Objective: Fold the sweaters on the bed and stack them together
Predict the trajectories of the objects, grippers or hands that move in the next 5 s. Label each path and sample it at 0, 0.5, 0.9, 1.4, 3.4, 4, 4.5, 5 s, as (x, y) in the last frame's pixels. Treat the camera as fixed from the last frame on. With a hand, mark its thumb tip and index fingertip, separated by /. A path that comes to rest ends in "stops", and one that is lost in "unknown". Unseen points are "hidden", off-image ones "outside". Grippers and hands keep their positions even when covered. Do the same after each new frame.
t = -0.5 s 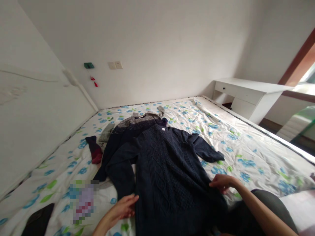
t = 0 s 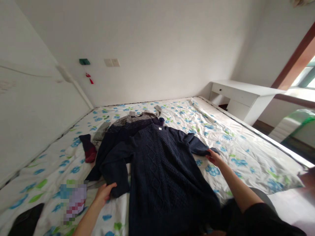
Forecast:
navy cable-knit sweater: (165, 174) (165, 174) (165, 174) (164, 181) (168, 179) (167, 180) (168, 178) (167, 177)
right hand: (207, 148)/(209, 150) (232, 152)/(235, 154) (205, 194)/(211, 190) (203, 190)/(211, 190) unknown

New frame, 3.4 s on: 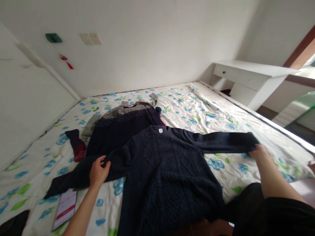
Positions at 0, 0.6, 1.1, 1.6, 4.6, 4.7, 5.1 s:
left hand: (108, 160)/(105, 157) (105, 154)/(100, 153) (139, 173)/(138, 166) (130, 144)/(125, 140) (120, 128)/(114, 119) (143, 141)/(140, 129) (124, 174)/(120, 166)

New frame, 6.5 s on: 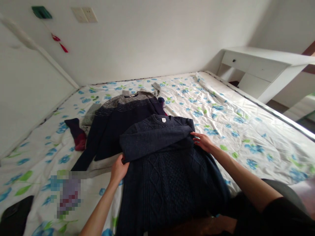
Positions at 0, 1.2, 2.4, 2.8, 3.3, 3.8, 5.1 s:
left hand: (128, 160)/(127, 158) (129, 161)/(128, 161) (126, 140)/(123, 137) (138, 170)/(134, 169) unknown
right hand: (194, 136)/(190, 134) (199, 145)/(200, 141) (196, 149)/(200, 147) (198, 148)/(199, 145) (197, 152)/(201, 152) (188, 132)/(190, 131) (187, 132)/(190, 127)

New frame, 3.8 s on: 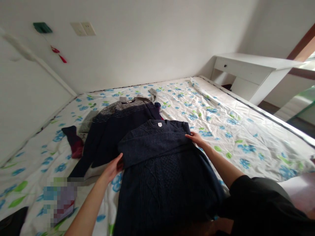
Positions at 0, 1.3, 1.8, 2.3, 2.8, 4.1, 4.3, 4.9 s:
navy cable-knit sweater: (162, 165) (163, 164) (162, 159) (163, 162) (164, 166) (164, 172) (164, 173) (163, 165)
left hand: (125, 153)/(125, 157) (127, 132)/(125, 128) (146, 118)/(144, 118) (140, 140)/(139, 133) (134, 197)/(134, 191) outside/(129, 233) outside (128, 181)/(126, 180)
right hand: (184, 135)/(186, 134) (183, 135)/(186, 130) (184, 136)/(187, 130) (184, 136)/(187, 129) (206, 181)/(206, 176) (228, 209)/(219, 198) (235, 208)/(229, 201) (195, 152)/(198, 148)

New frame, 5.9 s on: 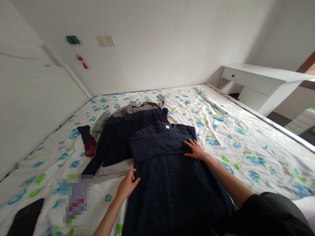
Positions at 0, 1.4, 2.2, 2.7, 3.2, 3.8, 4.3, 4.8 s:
navy cable-knit sweater: (170, 169) (169, 166) (168, 165) (171, 166) (173, 196) (176, 195) (175, 208) (172, 164)
left hand: (138, 178)/(136, 172) (135, 167)/(135, 164) (136, 140)/(135, 138) (122, 170)/(118, 167) (130, 189)/(127, 179) (140, 182)/(138, 184) (96, 195)/(103, 178) (135, 169)/(131, 161)
right hand: (186, 156)/(185, 142) (187, 130)/(190, 126) (186, 133)/(188, 131) (206, 153)/(205, 148) (211, 168)/(206, 166) (207, 168)/(210, 164) (251, 159)/(244, 142) unknown

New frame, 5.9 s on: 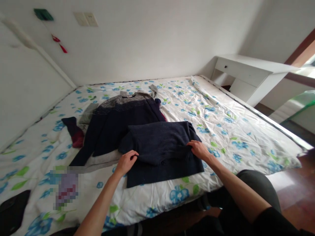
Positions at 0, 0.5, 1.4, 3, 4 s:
navy cable-knit sweater: (161, 151) (162, 154) (164, 155) (166, 165) (169, 164)
left hand: (136, 155)/(139, 156) (128, 173)/(132, 172) (124, 169)/(120, 171) (129, 141)/(130, 142) unknown
right hand: (194, 149)/(186, 146) (194, 164)/(190, 160) (195, 154)/(201, 155) (192, 132)/(192, 132) (202, 155)/(200, 149)

